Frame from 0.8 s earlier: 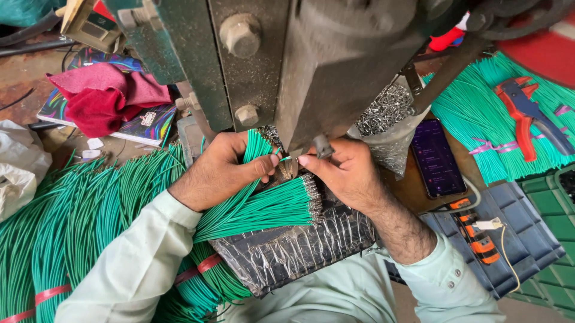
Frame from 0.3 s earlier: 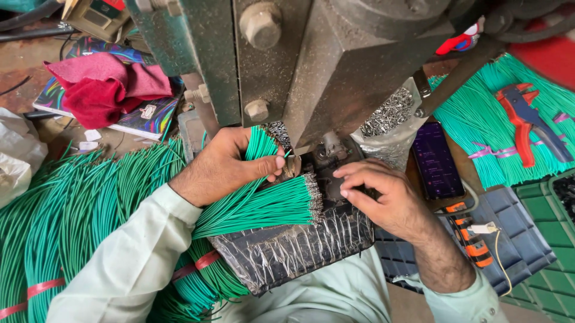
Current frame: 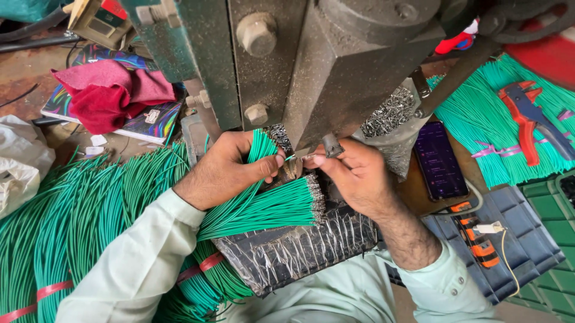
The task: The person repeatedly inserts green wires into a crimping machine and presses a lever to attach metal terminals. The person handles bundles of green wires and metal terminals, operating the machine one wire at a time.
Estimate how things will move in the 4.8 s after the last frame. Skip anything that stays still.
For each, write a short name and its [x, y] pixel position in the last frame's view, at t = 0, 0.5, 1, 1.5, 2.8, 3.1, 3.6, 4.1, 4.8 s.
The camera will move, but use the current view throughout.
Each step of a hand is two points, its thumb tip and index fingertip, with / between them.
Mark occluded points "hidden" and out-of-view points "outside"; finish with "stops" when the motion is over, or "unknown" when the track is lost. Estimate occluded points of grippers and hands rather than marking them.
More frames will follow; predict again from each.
pinch of small metal terminals: hidden hidden [387, 120] [388, 127] hidden hidden [334, 195] stops
right hand: [320, 160]/[317, 158] [311, 162]/[313, 162] [386, 128]/[385, 113] [387, 126]/[384, 121] [308, 162]/[314, 163] [314, 171]/[313, 164] [341, 161]/[339, 156] [308, 161]/[314, 162] [338, 188]/[333, 180]

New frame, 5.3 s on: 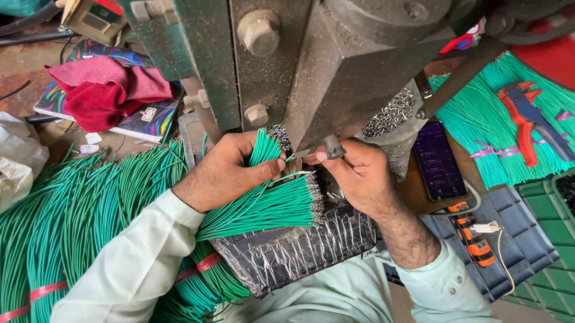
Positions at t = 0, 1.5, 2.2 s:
single green wire: hidden [289, 161] [283, 181]
right hand: [323, 159]/[319, 156] [318, 160]/[316, 158] [327, 181]/[320, 173]

